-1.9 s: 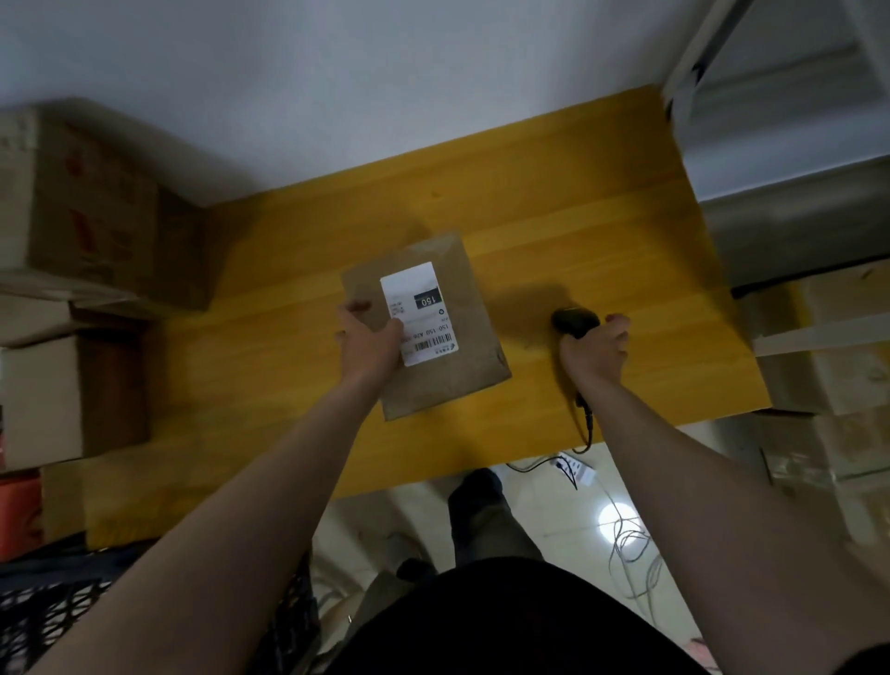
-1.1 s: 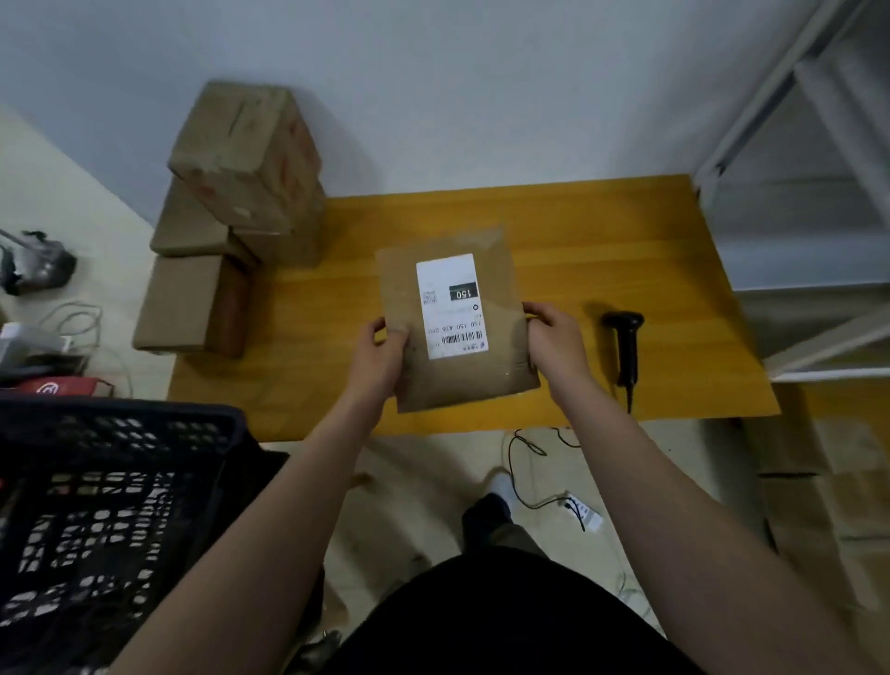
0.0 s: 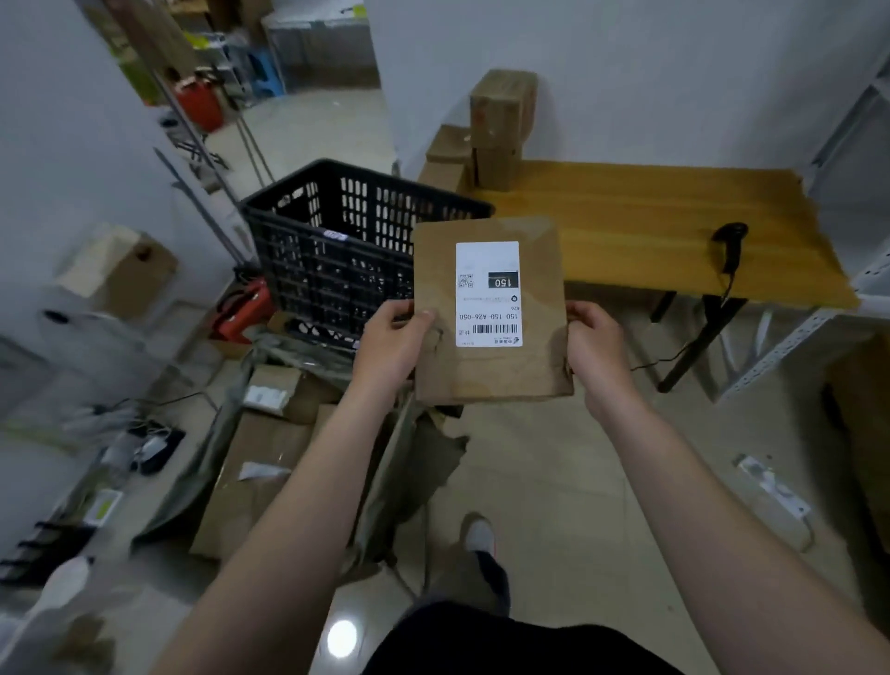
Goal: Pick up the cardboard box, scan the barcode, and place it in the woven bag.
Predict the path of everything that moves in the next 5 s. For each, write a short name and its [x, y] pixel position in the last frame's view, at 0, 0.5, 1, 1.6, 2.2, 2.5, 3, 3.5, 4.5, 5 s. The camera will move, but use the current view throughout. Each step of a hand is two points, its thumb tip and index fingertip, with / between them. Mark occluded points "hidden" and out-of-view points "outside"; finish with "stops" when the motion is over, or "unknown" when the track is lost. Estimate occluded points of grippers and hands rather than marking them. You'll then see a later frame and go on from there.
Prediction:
cardboard box labeled 150: [491, 309] [320, 391] [277, 395] [258, 423] [266, 423] [260, 420] [231, 410] [231, 410] hidden hidden
left hand: [426, 302]/[423, 304] [210, 407]/[215, 401] [162, 413]/[162, 392] [172, 431]/[153, 418] [214, 428]/[189, 398] [208, 431]/[185, 408] [320, 371]/[335, 356] [539, 309]/[541, 307] [557, 91]/[533, 82] [521, 89]/[487, 76]
right hand: [568, 320]/[550, 303] [351, 413]/[337, 398] [271, 425]/[268, 404] [261, 440]/[251, 421] [265, 440]/[264, 423] [273, 434]/[265, 420] [399, 396]/[393, 386] [599, 311]/[594, 307] [604, 101]/[601, 103] [550, 86]/[544, 89]

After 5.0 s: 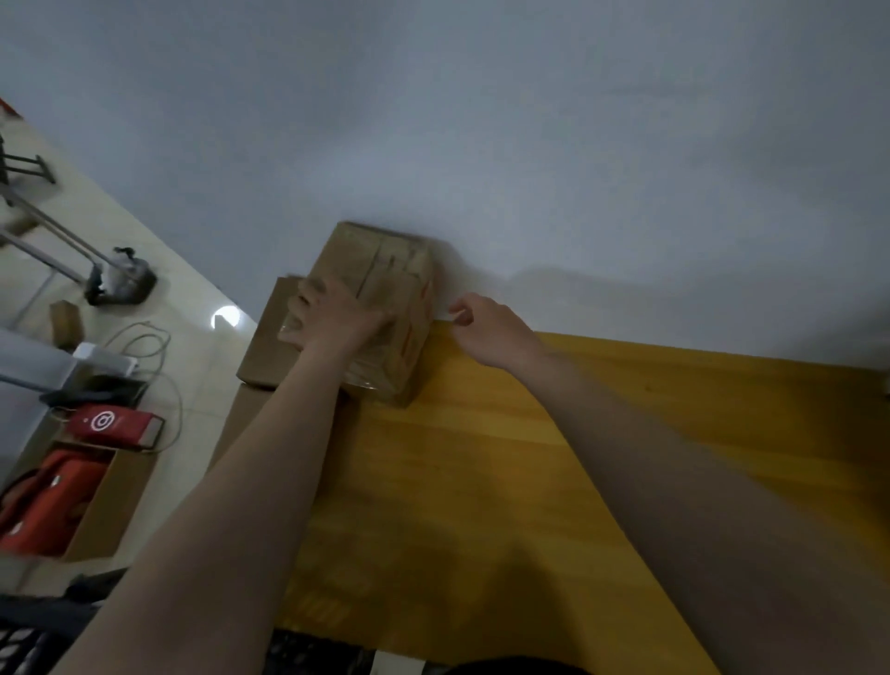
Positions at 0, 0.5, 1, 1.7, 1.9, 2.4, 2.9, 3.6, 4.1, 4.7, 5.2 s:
cardboard box labeled 032: [366, 306] [465, 326] [584, 395] [605, 457] [603, 457] [618, 463] [623, 481] [628, 504] [643, 505] [626, 476] [618, 481]
black corded barcode scanner: [788, 590] [788, 590] [788, 590] [788, 590] [788, 590] [779, 603] [767, 555] [722, 563] [761, 556] [769, 600] [773, 596]
left hand: [395, 313]/[321, 272] [426, 265]/[425, 276] [536, 393]/[533, 395] [576, 471]/[553, 473] [587, 472]/[564, 461] [658, 508]/[640, 490] [627, 539]/[616, 505] [591, 544]/[592, 526] [632, 520]/[647, 521] [693, 513]/[682, 491] [619, 508]/[563, 485]
right hand: [455, 324]/[446, 309] [523, 298]/[500, 299] [653, 396]/[659, 387] [670, 494]/[663, 502] [725, 512]/[719, 508] [785, 635]/[812, 627] [760, 566]/[758, 568] [703, 579]/[699, 574] [741, 561]/[741, 569] [776, 621]/[769, 612] [726, 507]/[710, 484]

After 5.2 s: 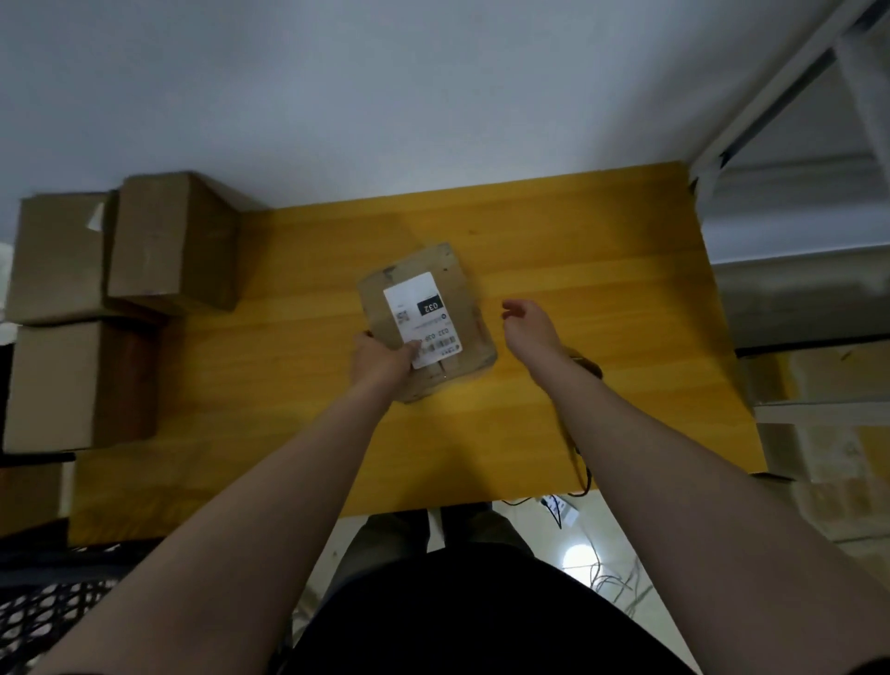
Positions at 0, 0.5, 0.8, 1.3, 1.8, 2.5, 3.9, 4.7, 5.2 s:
cardboard box labeled 032: [426, 322] [406, 370] [406, 411] outside outside outside outside hidden hidden
left hand: [415, 343]/[370, 338] [372, 394]/[365, 372] [353, 426]/[361, 420] outside/[375, 674] outside outside outside outside [228, 577]/[241, 541]
right hand: [514, 316]/[506, 301] [469, 380]/[462, 357] [492, 430]/[479, 396] outside/[556, 656] outside outside outside outside [359, 568]/[331, 560]

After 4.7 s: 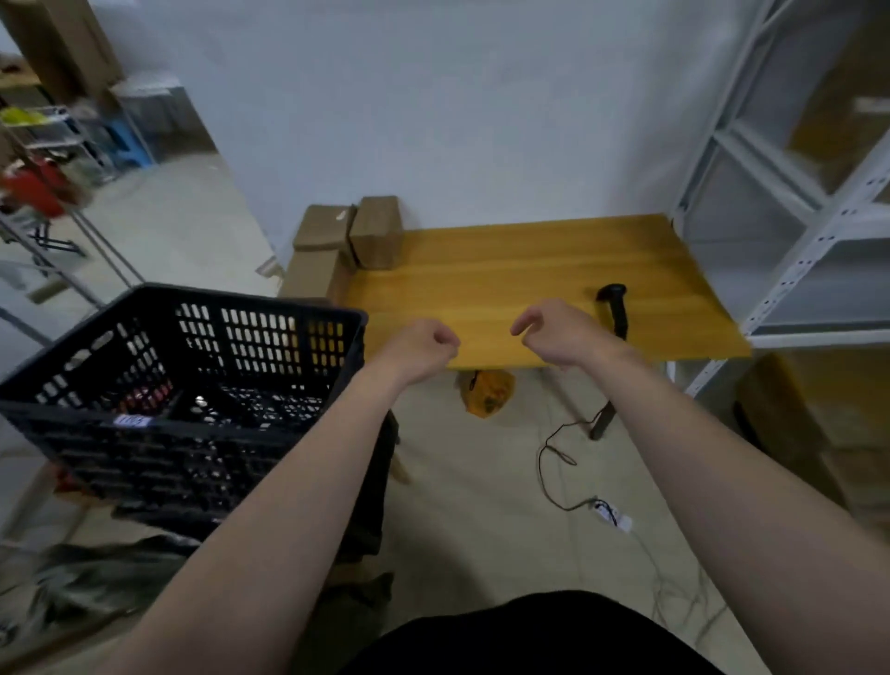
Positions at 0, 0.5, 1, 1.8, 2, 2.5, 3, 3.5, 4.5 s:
narrow cardboard box labeled 102: [375, 231] [375, 231] [377, 222] [462, 253] [484, 261] [520, 267] [523, 275] [517, 234] [518, 271]
left hand: [457, 342]/[465, 348] [448, 264]/[449, 263] [396, 220]/[377, 210] [460, 242]/[440, 236] [476, 248]/[463, 240] [515, 266]/[497, 262] [506, 263]/[502, 266] [481, 220]/[492, 227] [492, 267]/[495, 270]
right hand: [538, 333]/[509, 333] [516, 240]/[501, 244] [455, 204]/[449, 210] [469, 228]/[475, 232] [500, 238]/[500, 244] [555, 261]/[550, 260] [545, 250]/[542, 260] [557, 214]/[543, 224] [537, 263]/[542, 263]

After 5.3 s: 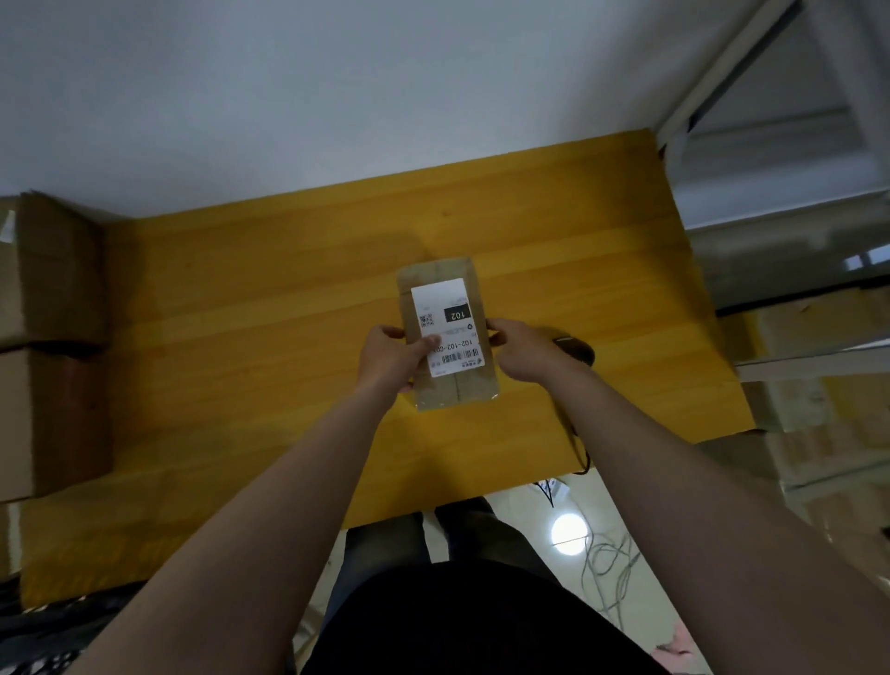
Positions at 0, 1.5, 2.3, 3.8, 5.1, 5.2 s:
narrow cardboard box labeled 102: [448, 333] [431, 402] [453, 352] [392, 519] hidden hidden
black corded barcode scanner: [576, 353] [515, 402] [598, 364] [583, 372] stops
left hand: [437, 335]/[402, 333] [354, 432]/[364, 426] [445, 342]/[425, 352] [331, 492]/[355, 490] unknown
right hand: [484, 347]/[473, 325] [481, 416]/[490, 410] [579, 368]/[586, 368] [445, 489]/[433, 432] unknown

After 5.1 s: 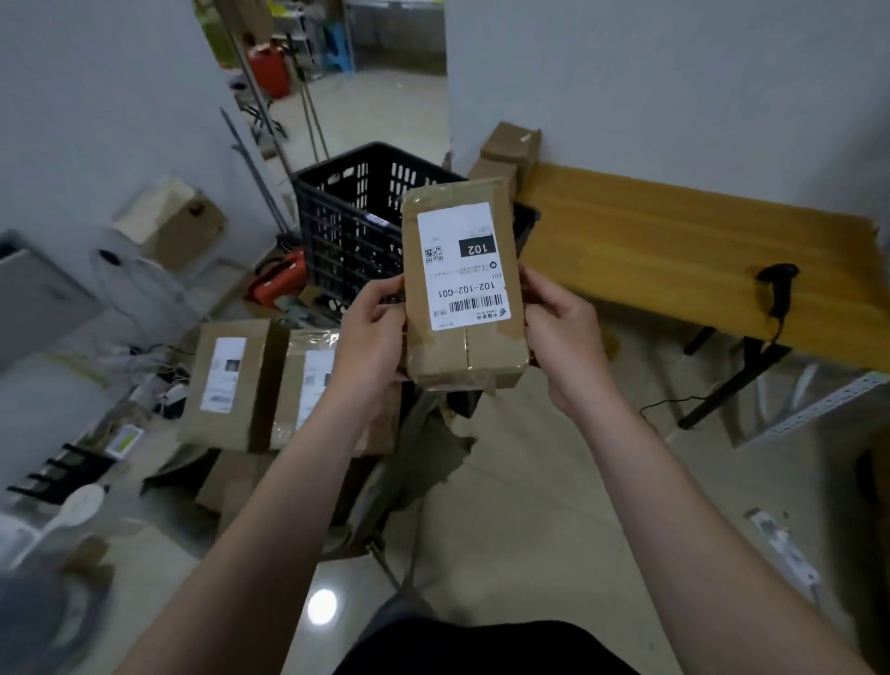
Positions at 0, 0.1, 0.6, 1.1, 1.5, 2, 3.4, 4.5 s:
narrow cardboard box labeled 102: [464, 283] [411, 287] [114, 303] outside outside [56, 472] [107, 464] [99, 491]
left hand: [398, 301]/[411, 276] [354, 308]/[366, 280] [110, 307]/[125, 310] outside/[21, 390] outside [73, 478]/[74, 498] [137, 451]/[135, 441] [124, 481]/[135, 498]
right hand: [514, 303]/[507, 253] [472, 306]/[460, 252] [222, 314]/[196, 273] [122, 401]/[84, 364] [86, 471]/[63, 440] [131, 473]/[100, 446] [181, 488]/[185, 467] [143, 493]/[141, 463]

